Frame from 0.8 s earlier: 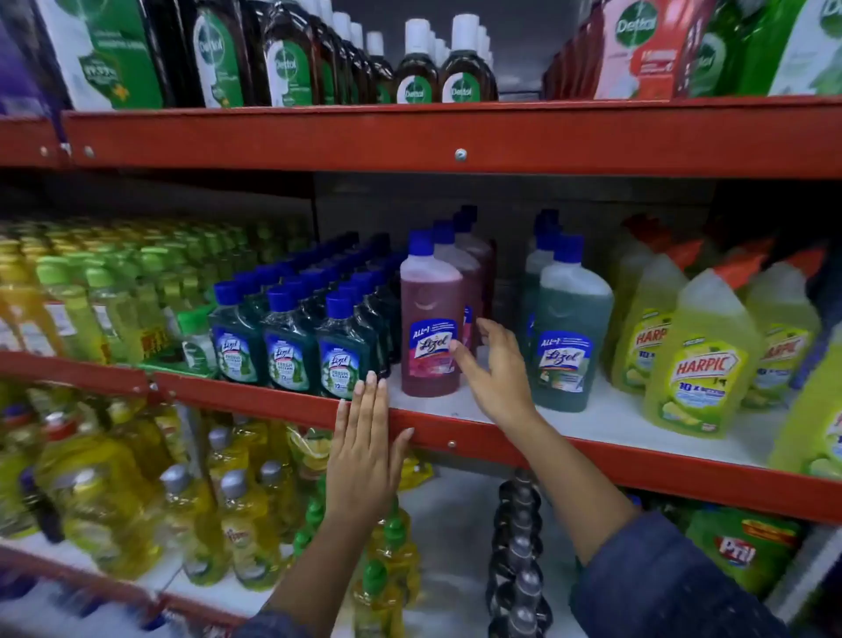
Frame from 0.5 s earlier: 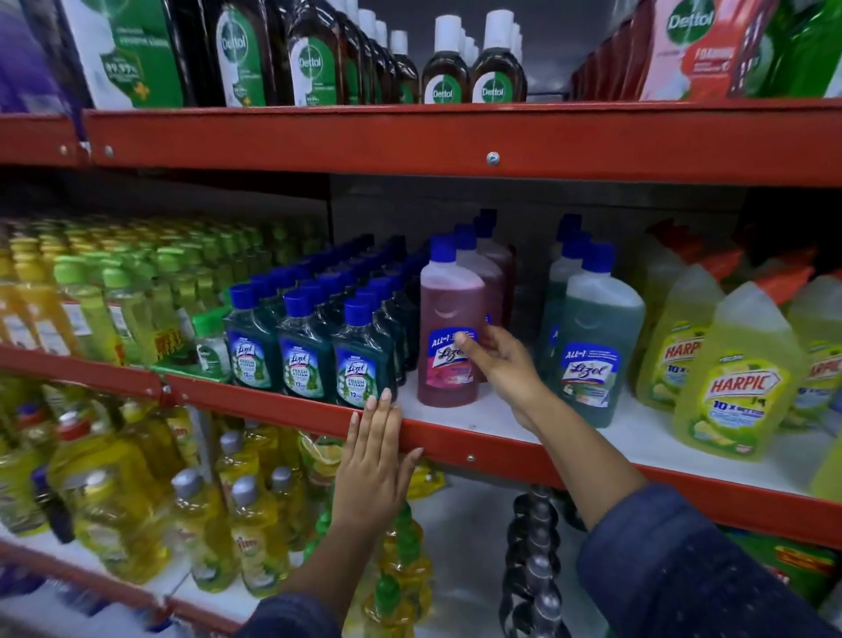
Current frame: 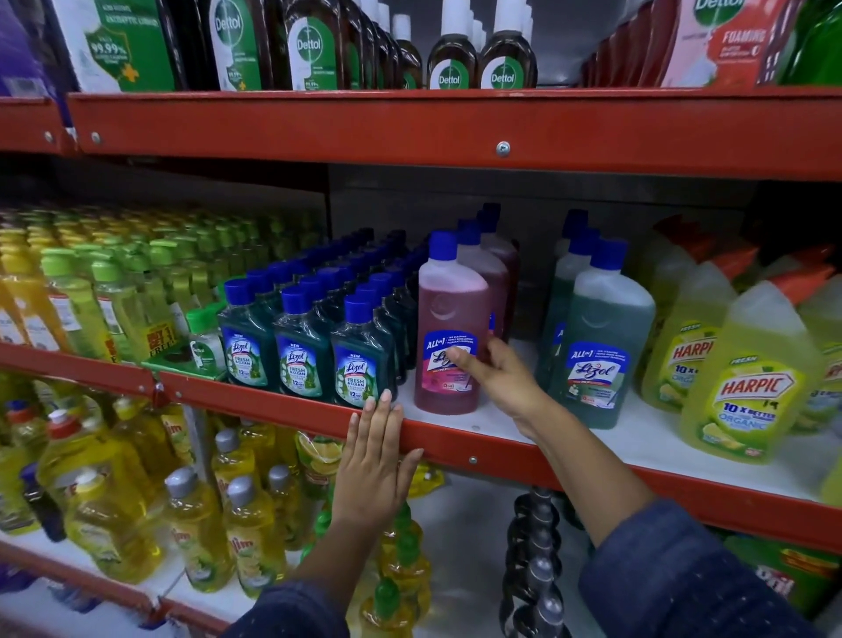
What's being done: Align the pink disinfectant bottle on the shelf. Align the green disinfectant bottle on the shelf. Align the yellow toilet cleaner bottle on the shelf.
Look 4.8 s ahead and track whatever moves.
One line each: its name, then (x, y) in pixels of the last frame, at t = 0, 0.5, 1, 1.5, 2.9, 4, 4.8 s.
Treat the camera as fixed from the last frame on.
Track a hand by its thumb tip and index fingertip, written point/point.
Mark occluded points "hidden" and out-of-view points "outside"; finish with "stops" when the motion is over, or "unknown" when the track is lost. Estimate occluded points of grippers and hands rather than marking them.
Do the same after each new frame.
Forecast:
green Lizol disinfectant bottle: (603, 339) (603, 339) (603, 339) (603, 339) (613, 365) stops
yellow Harpic toilet cleaner bottle: (753, 372) (753, 372) (753, 372) (753, 372) (753, 372) (757, 380) (790, 398)
left hand: (416, 442)/(394, 397) (416, 444)/(393, 400) (420, 443)/(392, 400) (421, 445)/(392, 400) (421, 446)/(391, 401) (422, 449)/(392, 405) (434, 454)/(397, 401)
right hand: (448, 351)/(454, 339) (438, 372)/(447, 359) (487, 435)/(510, 395) (603, 383)/(645, 339) (621, 406)/(611, 377) (740, 340)/(802, 346) (751, 378)/outside

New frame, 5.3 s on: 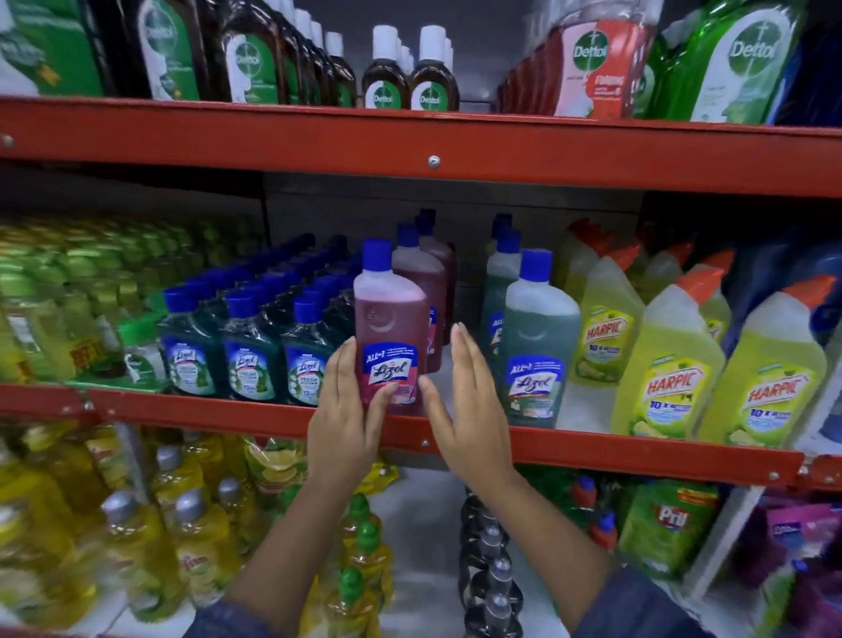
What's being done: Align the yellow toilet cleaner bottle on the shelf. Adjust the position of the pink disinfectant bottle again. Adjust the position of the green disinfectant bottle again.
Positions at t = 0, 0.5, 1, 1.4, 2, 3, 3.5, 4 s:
left hand: (388, 383)/(353, 337) (385, 377)/(365, 344) (393, 376)/(376, 346) (391, 374)/(375, 342) (502, 374)/(489, 350) (505, 371)/(493, 356) (515, 383)/(491, 356) (652, 404)/(618, 370)
right hand: (423, 373)/(454, 324) (398, 373)/(418, 353) (407, 370)/(427, 355) (406, 372)/(425, 356) (552, 368)/(582, 351) (536, 369)/(544, 354) (530, 386)/(546, 356) (711, 411)/(729, 380)

